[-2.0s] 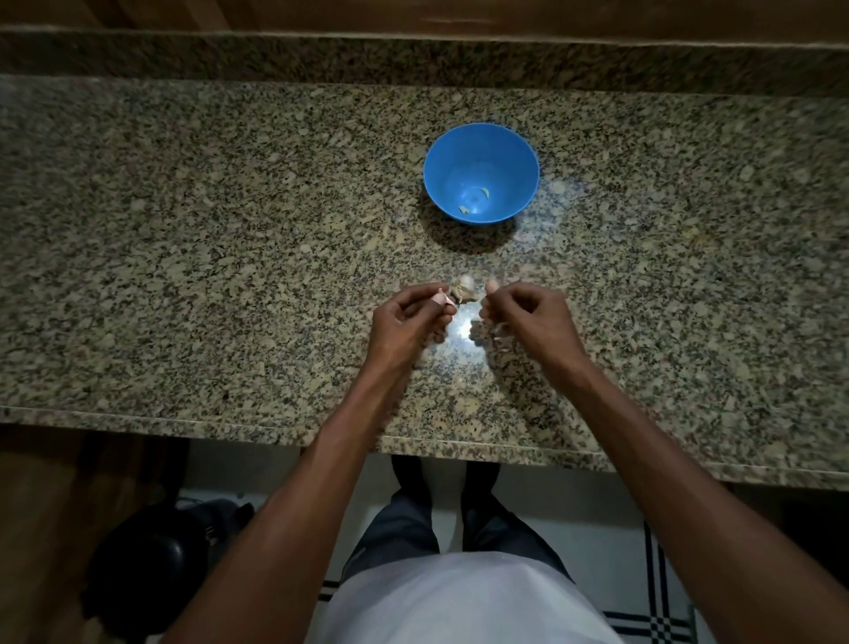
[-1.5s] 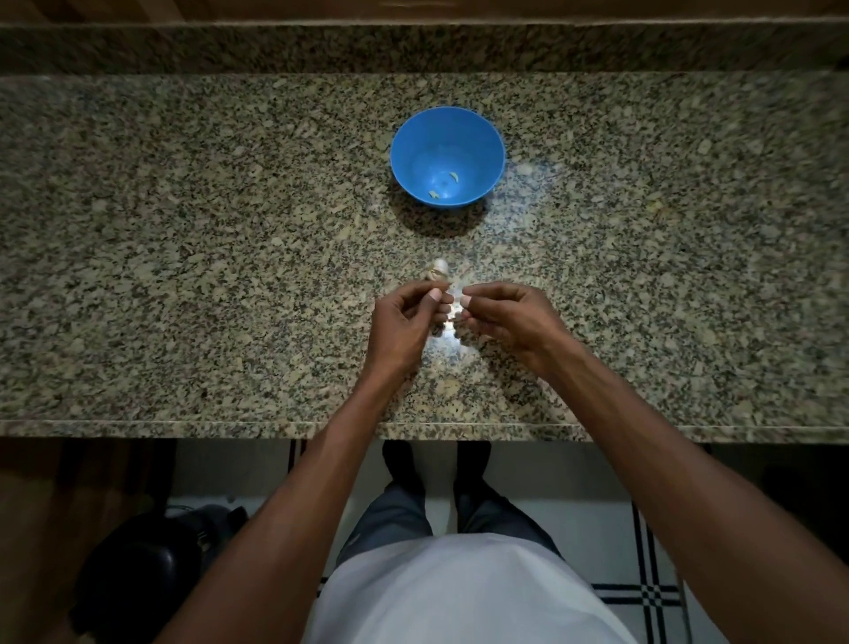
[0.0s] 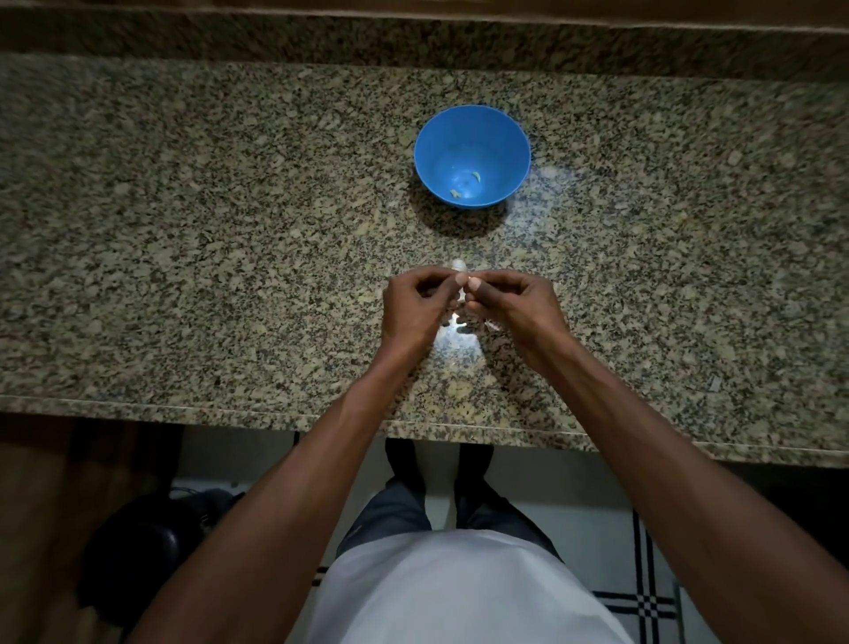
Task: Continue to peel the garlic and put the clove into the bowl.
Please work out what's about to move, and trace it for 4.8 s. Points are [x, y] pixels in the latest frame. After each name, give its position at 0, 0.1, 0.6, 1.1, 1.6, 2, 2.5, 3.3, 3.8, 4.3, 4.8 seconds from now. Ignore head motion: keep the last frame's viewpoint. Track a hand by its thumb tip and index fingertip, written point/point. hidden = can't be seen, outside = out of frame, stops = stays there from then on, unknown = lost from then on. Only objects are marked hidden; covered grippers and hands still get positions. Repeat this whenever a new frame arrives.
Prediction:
left hand: [460, 276]/[454, 274] [458, 273]/[453, 274] [460, 277]/[467, 290] [459, 280]/[460, 291] [453, 278]/[457, 273] [460, 278]/[454, 267] [466, 285]/[457, 281] [462, 294]/[460, 287] [464, 299]/[464, 294] [456, 296]/[458, 297] [457, 288]/[459, 282]
right hand: [472, 285]/[472, 281] [467, 280]/[470, 279] [479, 280]/[473, 274] [471, 281]/[475, 274] [468, 283]/[469, 284] [467, 276]/[472, 271] [479, 275]/[473, 272] [478, 284]/[472, 278] [474, 290]/[472, 285] [486, 301]/[481, 293] [472, 295]/[471, 300]

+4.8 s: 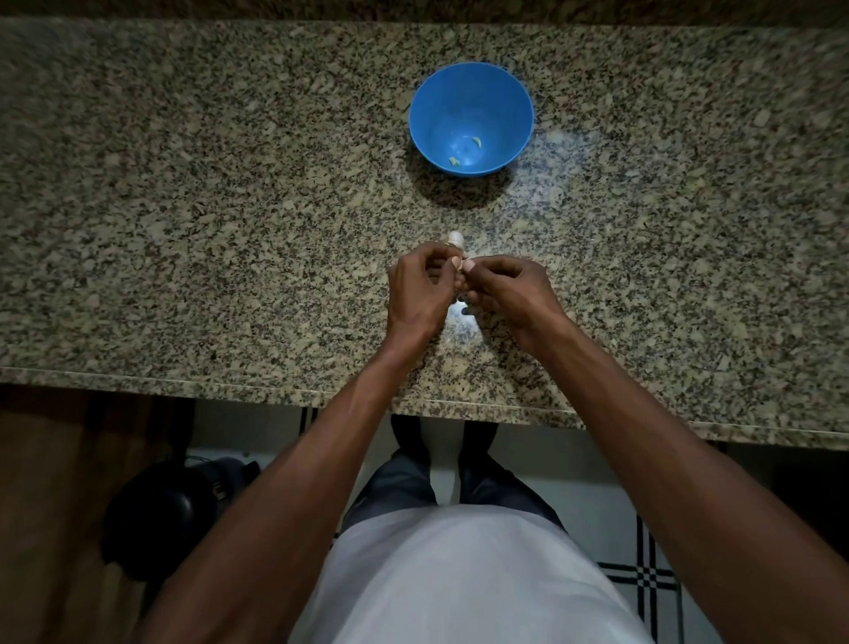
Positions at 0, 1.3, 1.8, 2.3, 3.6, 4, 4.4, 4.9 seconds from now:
garlic clove: [462, 264] [466, 267] [472, 265] [475, 265] [502, 261] [495, 242] [489, 224] [489, 224]
garlic skin scraps: hidden hidden hidden hidden [451, 278] [441, 260] [456, 275] hidden
left hand: [453, 262]/[455, 255] [455, 271]/[457, 265] [467, 267]/[464, 265] [467, 266]/[463, 259] [451, 273]/[448, 264] [440, 257]/[431, 257] [453, 274]/[451, 267] [457, 283]/[465, 278]
right hand: [467, 269]/[467, 275] [475, 271]/[468, 278] [480, 272]/[471, 264] [478, 274]/[475, 268] [505, 261]/[503, 263] [516, 251]/[519, 253] [524, 252]/[523, 244] [505, 293]/[498, 302]

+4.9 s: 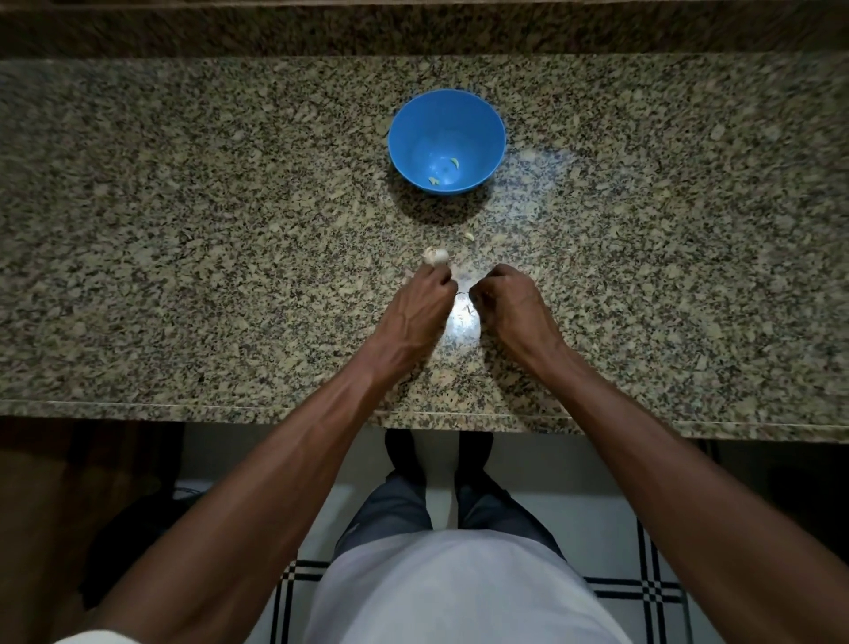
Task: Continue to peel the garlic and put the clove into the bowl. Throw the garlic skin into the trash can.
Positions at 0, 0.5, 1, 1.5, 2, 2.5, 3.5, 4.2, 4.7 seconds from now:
garlic skin scraps: hidden hidden hidden [110, 470] outside outside hidden hidden hidden
left hand: [442, 295]/[450, 290] [436, 311]/[455, 282] [408, 319]/[422, 318] [122, 472]/[104, 466] outside outside [133, 592]/[138, 581] [6, 540]/[14, 522] [343, 317]/[345, 306]
right hand: [489, 303]/[482, 312] [469, 317]/[469, 330] [459, 293]/[456, 287] [154, 435]/[139, 434] outside outside [152, 575]/[151, 565] [61, 514]/[74, 476] [431, 317]/[429, 310]

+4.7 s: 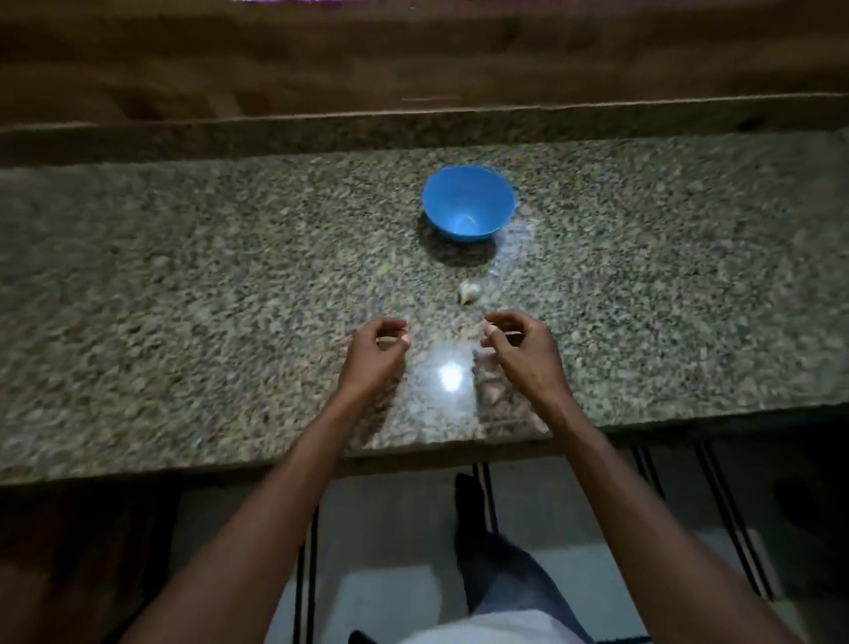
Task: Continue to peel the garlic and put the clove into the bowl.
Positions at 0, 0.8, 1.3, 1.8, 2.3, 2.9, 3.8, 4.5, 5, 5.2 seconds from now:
garlic bulb: [470, 292] [471, 293] [477, 287] [474, 294] [477, 274] [468, 254] stops
garlic clove: hidden [495, 222] [473, 230] stops
garlic clove: hidden hidden hidden hidden [451, 287] [480, 297] hidden [490, 297] stops
left hand: [405, 341]/[407, 330] [477, 295]/[461, 274] [481, 292]/[467, 277] [472, 288]/[468, 276] [451, 288]/[447, 285] [481, 300]/[461, 294] [460, 317]/[448, 296] [490, 295]/[482, 292] [480, 299]/[477, 298] [486, 297]/[484, 302]
right hand: [490, 327]/[485, 322] [506, 209]/[506, 206] [484, 276]/[477, 273] [481, 283]/[472, 282] [470, 271]/[470, 262] [485, 292]/[478, 294] [494, 310]/[494, 310] [490, 299]/[490, 299] [495, 294]/[491, 291] [498, 293]/[492, 292]

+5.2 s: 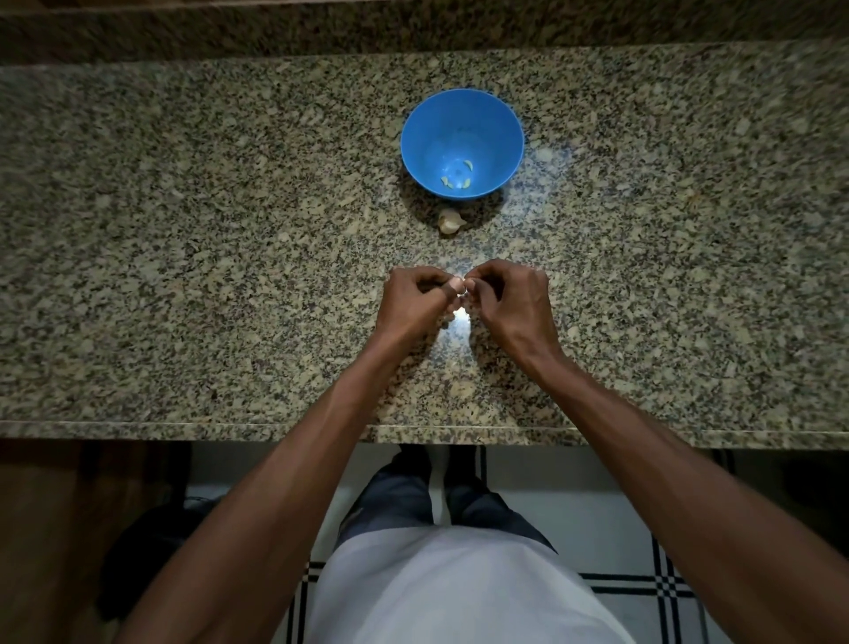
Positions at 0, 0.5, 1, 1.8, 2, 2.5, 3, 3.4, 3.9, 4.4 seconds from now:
garlic clove: [463, 284] [463, 285] [460, 279] [468, 278] [466, 280] [463, 279] [463, 278] [500, 253] [501, 246] hidden
garlic skin scraps: hidden hidden hidden hidden hidden hidden hidden [434, 270] [404, 271] [390, 283]
left hand: [461, 284]/[460, 287] [453, 301]/[469, 297] [454, 281]/[458, 288] [457, 279]/[459, 273] [444, 279]/[457, 275] [463, 285]/[455, 283] [458, 277]/[455, 285] [435, 273]/[425, 276] [406, 279]/[398, 276] [393, 293]/[382, 287]
right hand: [478, 279]/[471, 277] [476, 285]/[465, 281] [465, 285]/[459, 271] [477, 283]/[472, 280] [477, 285]/[472, 283] [473, 276]/[469, 280] [472, 277]/[465, 283] [505, 252]/[499, 249] [479, 287]/[481, 300] [460, 267]/[457, 278]

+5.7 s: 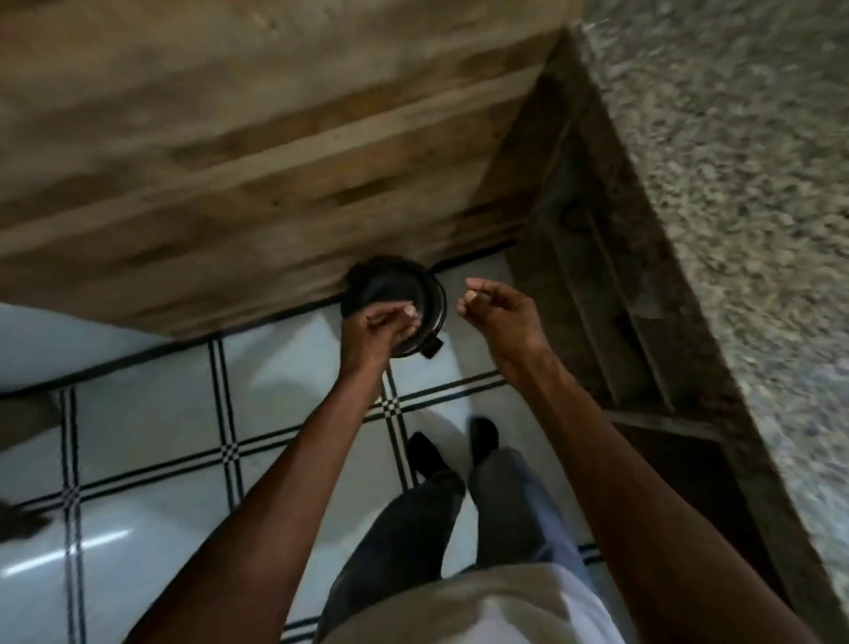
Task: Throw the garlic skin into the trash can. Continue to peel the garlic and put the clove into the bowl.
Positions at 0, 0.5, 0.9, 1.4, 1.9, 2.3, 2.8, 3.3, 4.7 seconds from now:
garlic skin scraps: [413, 312] [360, 309] [342, 309] [355, 318] [382, 335] [376, 331] hidden hidden hidden
left hand: [411, 319]/[411, 311] [361, 311]/[358, 308] [340, 311]/[339, 308] [355, 319]/[353, 317] [383, 339]/[382, 335] [378, 335]/[377, 333] [385, 325]/[378, 322] [377, 316]/[383, 317] [728, 435]/[743, 447]
right hand: [466, 304]/[466, 293] [394, 291]/[393, 280] [371, 284]/[367, 273] [374, 302]/[376, 299] [385, 306]/[398, 317] [373, 299]/[365, 293] [384, 307]/[387, 299] [382, 322]/[387, 321] outside

